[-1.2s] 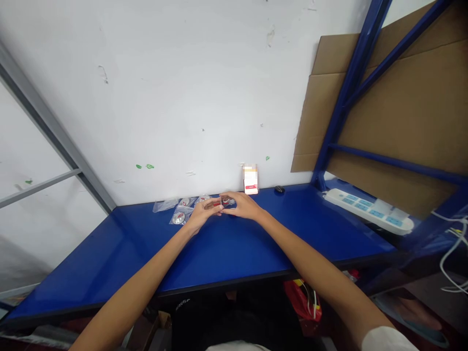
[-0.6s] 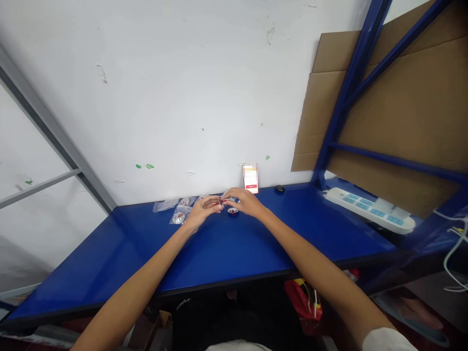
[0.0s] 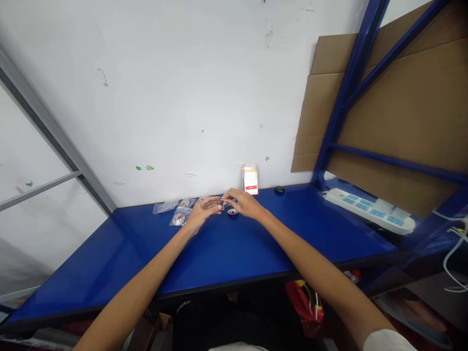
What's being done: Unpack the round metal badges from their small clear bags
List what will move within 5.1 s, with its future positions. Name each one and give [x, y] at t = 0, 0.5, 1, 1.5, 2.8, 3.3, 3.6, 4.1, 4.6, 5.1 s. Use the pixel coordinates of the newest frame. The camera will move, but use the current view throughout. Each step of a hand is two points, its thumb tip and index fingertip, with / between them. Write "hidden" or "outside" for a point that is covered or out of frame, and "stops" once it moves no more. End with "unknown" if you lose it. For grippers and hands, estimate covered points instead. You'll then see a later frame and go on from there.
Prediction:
round red and white badge: [224, 202] [225, 201] [234, 200] [244, 208] hidden hidden hidden hidden hidden hidden
left hand: [221, 207]/[221, 200] [221, 207]/[222, 201] [217, 202]/[221, 206] [216, 203]/[218, 207] [221, 209]/[220, 208] [223, 209]/[222, 211] [223, 209]/[224, 209] [221, 209]/[222, 213] [223, 205]/[221, 209] [223, 205]/[221, 209]
right hand: [226, 201]/[223, 202] [227, 199]/[225, 200] [232, 199]/[231, 199] [247, 208]/[243, 209] [228, 213]/[222, 201] [224, 217]/[218, 206] [224, 216]/[220, 205] [222, 216]/[219, 204] [224, 211]/[221, 199] [225, 213]/[221, 200]

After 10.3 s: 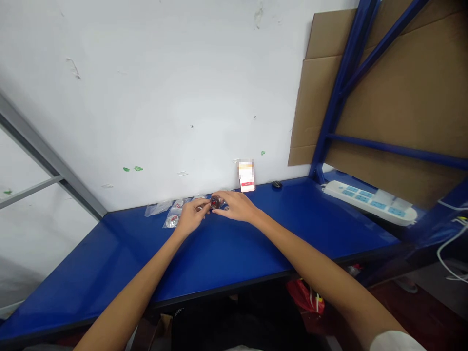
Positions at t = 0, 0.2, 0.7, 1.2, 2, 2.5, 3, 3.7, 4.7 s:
round red and white badge: [215, 202] [214, 202] [212, 203] [217, 208] [222, 214] stops
left hand: [212, 204]/[215, 205] [213, 204]/[214, 208] [212, 204]/[213, 208] [216, 209]/[216, 214] [216, 209]/[218, 209] [212, 209]/[215, 209] [213, 214]/[216, 214] stops
right hand: [215, 211]/[212, 198] [213, 211]/[213, 197] [216, 204]/[210, 202] [222, 202]/[222, 202] [240, 201]/[240, 198] [242, 196]/[241, 195] [242, 199]/[242, 197] [244, 202]/[241, 201] [237, 194]/[236, 195]

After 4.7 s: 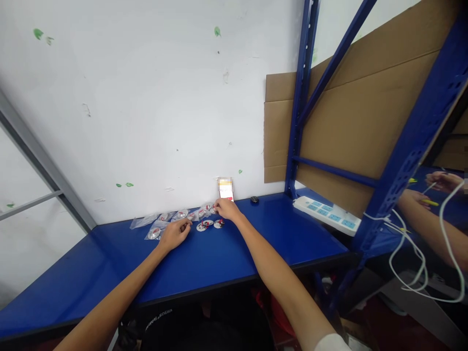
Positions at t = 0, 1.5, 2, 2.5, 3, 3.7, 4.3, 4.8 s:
right hand: [216, 209]/[215, 209] [221, 212]/[215, 211] [220, 215]/[216, 214] [218, 214]/[216, 215] [218, 218]/[216, 218] [218, 217]/[216, 218] [216, 216]/[216, 219] [221, 215]/[216, 218]

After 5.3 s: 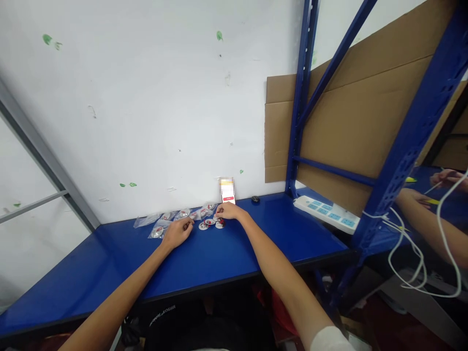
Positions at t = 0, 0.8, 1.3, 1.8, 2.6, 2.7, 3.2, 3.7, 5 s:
left hand: [191, 225]/[194, 225] [191, 225]/[194, 225] [191, 225]/[194, 225] [191, 225]/[194, 225] [191, 225]/[194, 226] [191, 225]/[194, 226] [190, 226]/[194, 226] [202, 223]/[202, 222] [201, 225]/[201, 227]

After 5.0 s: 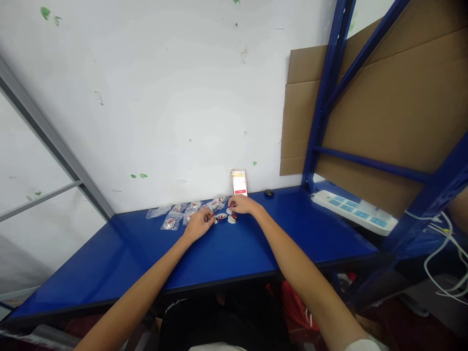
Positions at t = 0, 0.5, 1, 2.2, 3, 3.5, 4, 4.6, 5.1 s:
round red and white badge: [214, 220] [215, 220] [215, 218] [221, 214] [217, 220] stops
left hand: [213, 218]/[213, 219] [209, 215]/[212, 214] [210, 216]/[213, 215] [224, 213]/[224, 214] [213, 219]/[214, 220] [215, 218]/[218, 218] [217, 219]/[222, 215] stops
right hand: [232, 210]/[229, 208] [221, 216]/[220, 216] [222, 211]/[220, 211] [234, 211]/[229, 210] [233, 212]/[227, 210] [231, 213]/[226, 212] [229, 215]/[223, 210] [232, 217]/[226, 213] [232, 217]/[227, 213]

